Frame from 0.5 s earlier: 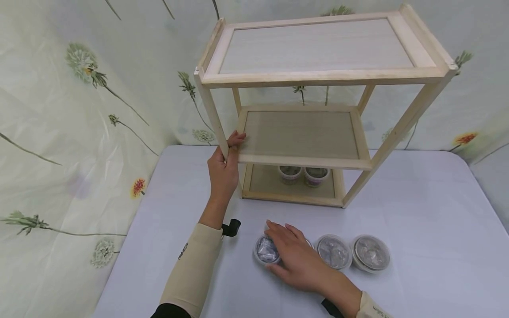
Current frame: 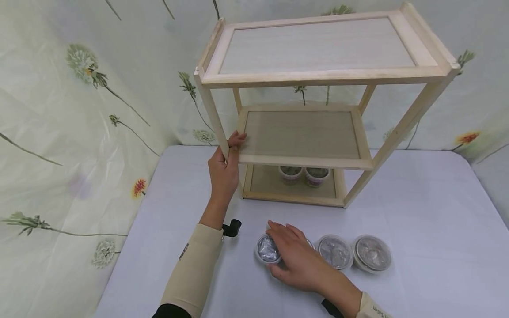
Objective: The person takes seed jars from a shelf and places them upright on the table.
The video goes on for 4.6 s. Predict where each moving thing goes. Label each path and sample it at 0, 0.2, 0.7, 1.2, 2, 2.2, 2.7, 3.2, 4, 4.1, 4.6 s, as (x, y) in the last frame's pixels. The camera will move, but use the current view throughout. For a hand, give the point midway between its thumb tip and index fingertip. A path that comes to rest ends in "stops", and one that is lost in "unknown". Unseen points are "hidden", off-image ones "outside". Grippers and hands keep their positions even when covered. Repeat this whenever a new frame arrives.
right hand: (276, 245) (276, 244) (276, 245) (276, 244) (291, 231) (302, 217) (318, 196) (321, 172) (320, 171) (320, 170) (320, 167)

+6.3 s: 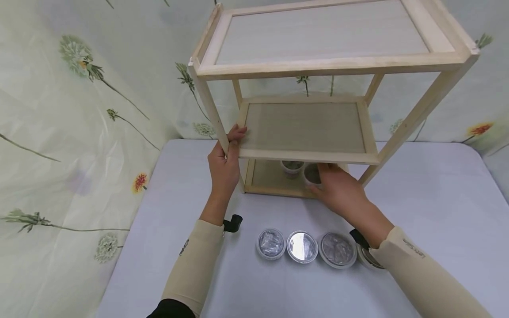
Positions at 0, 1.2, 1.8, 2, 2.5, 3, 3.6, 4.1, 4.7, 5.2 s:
small clear seed jar with purple label: (314, 176) (302, 194) (275, 210) (269, 211) (265, 212) (252, 219) (252, 222) (246, 229) (239, 235) (240, 239)
right hand: (320, 170) (307, 194) (281, 208) (276, 209) (273, 211) (261, 217) (261, 219) (254, 225) (248, 229) (252, 235)

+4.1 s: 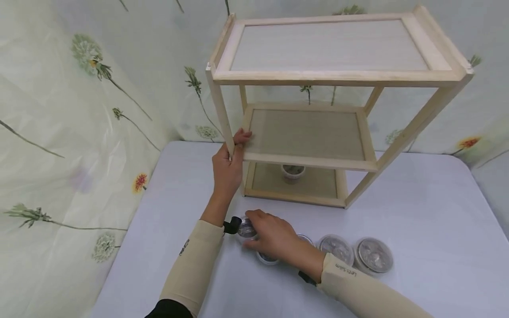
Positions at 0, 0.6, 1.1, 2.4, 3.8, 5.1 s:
small clear seed jar with purple label: (248, 231) (241, 236) (242, 240) stops
right hand: (255, 227) (249, 231) (252, 237) (254, 239) (251, 240) (300, 176)

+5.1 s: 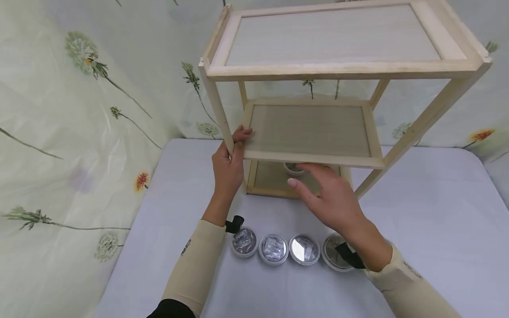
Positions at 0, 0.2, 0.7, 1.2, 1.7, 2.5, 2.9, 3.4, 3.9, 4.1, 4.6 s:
small clear seed jar with dark contents: (294, 169) (294, 169) (294, 169) (294, 169) (294, 169) (294, 170) (295, 171) (294, 175) (287, 189) (282, 193) (259, 198)
right hand: (302, 174) (308, 173) (308, 175) (298, 173) (291, 170) (299, 172) (300, 169) (296, 169) (289, 186) (285, 190) (262, 196)

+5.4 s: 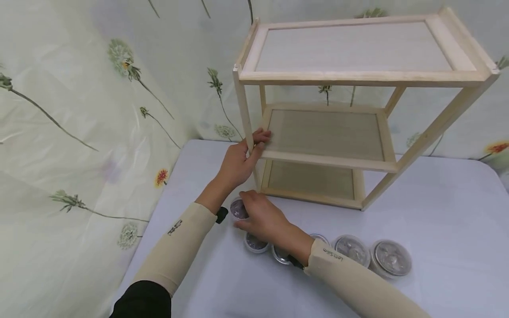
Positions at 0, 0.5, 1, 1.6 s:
small clear seed jar with dark contents: (241, 210) (229, 223) (228, 234) hidden
right hand: (248, 208) (237, 221) (238, 230) unknown

